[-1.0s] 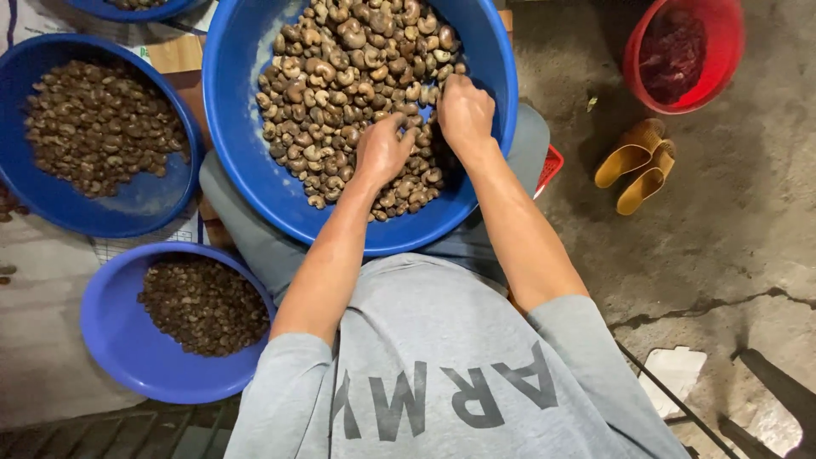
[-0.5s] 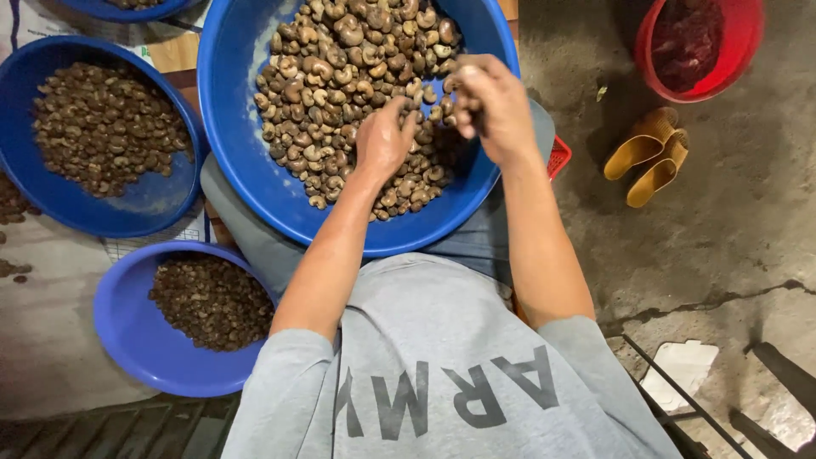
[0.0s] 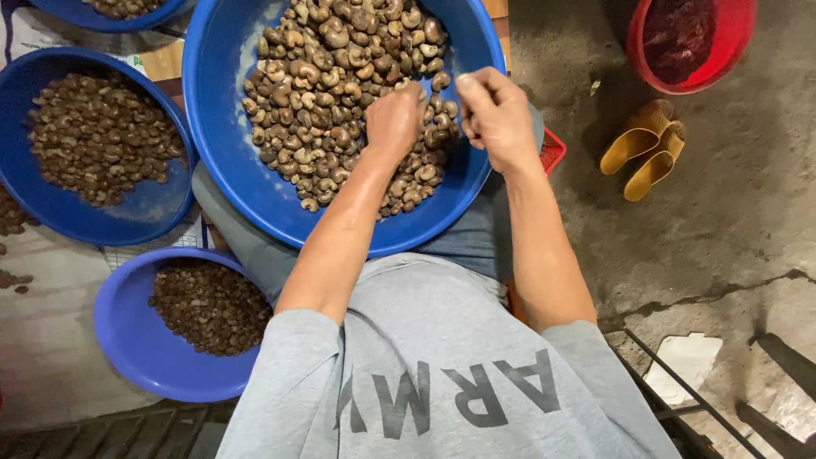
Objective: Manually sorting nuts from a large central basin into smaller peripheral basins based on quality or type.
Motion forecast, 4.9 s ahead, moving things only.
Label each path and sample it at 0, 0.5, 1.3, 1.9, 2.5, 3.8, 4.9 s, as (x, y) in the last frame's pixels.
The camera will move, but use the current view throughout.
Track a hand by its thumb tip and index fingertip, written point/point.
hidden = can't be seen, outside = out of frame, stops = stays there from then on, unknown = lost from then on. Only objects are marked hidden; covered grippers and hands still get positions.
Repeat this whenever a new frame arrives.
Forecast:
handful of cashew nuts: hidden hidden (390, 160) (427, 158) (545, 171) hidden hidden
large blue basin of cashew nuts: (344, 102) (344, 102) (344, 102) (344, 102) (344, 102) (358, 122) (277, 110)
left hand: (414, 99)/(413, 109) (368, 105)/(384, 110) (348, 100)/(359, 101) (412, 169)/(416, 135) (370, 191)/(364, 173) (392, 194)/(397, 183) (342, 154)/(332, 134)
right hand: (465, 81)/(462, 94) (445, 115)/(433, 108) (405, 129)/(388, 127) (437, 116)/(419, 131) (565, 152)/(551, 155) (485, 154)/(516, 127) (408, 134)/(435, 99)

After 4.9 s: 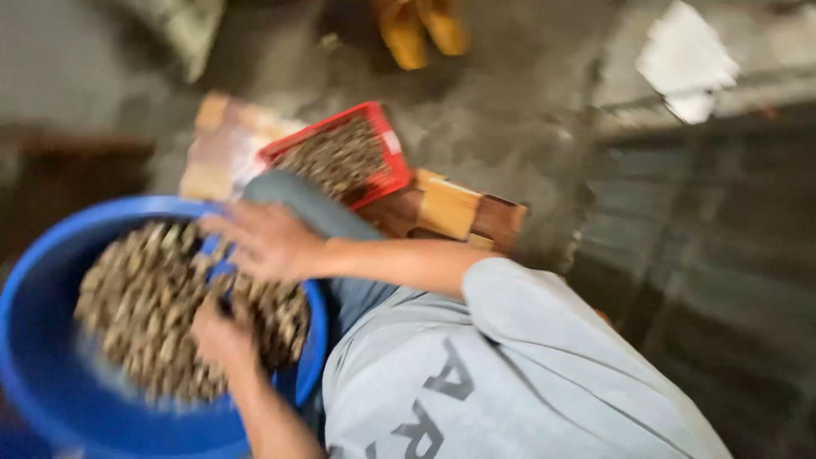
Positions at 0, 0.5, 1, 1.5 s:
large blue basin of cashew nuts: (163, 329) (144, 309) (144, 278) (144, 278)
left hand: (239, 294)/(218, 292) (166, 345)/(152, 330) (168, 333)/(172, 319) (202, 312)/(198, 306)
right hand: (231, 251)/(206, 218) (213, 229)/(178, 198) (250, 305)/(212, 298) (258, 260)/(230, 253)

